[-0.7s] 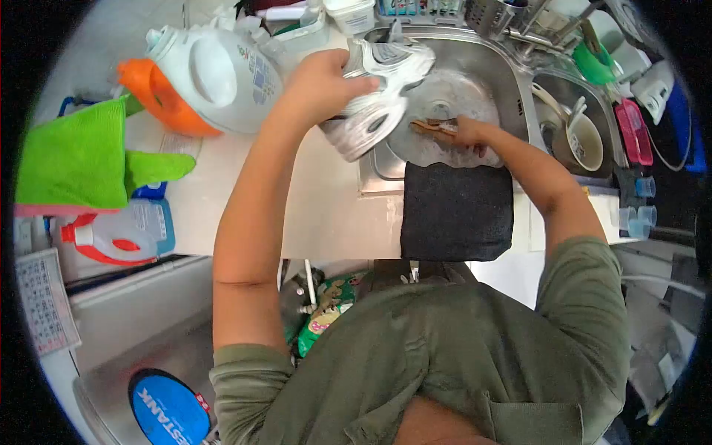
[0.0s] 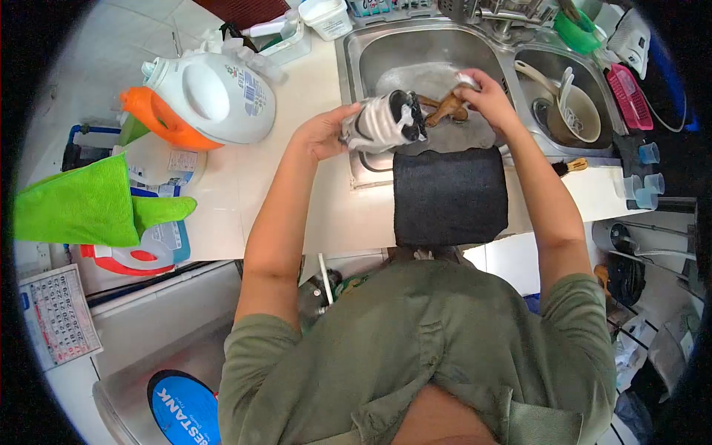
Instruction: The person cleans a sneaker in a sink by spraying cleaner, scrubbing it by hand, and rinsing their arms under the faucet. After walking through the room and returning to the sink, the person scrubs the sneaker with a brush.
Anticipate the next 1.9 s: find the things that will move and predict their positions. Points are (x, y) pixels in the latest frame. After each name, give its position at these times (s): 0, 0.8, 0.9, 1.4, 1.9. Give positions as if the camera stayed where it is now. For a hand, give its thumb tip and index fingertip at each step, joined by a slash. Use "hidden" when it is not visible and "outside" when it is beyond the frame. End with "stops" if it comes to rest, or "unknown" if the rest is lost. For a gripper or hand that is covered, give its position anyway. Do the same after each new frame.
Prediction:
white and silver sneaker: (385, 121) (386, 112) (385, 114) (407, 123) (423, 109)
wooden scrub brush: (449, 103) (448, 130) (431, 171) (416, 173) (504, 127)
left hand: (356, 103)/(363, 103) (378, 133)/(374, 90) (376, 135)/(371, 92) (392, 142)/(414, 97) (414, 117)/(430, 78)
right hand: (455, 90)/(455, 74) (435, 123)/(454, 100) (425, 166)/(434, 143) (414, 183)/(425, 158) (485, 103)/(500, 89)

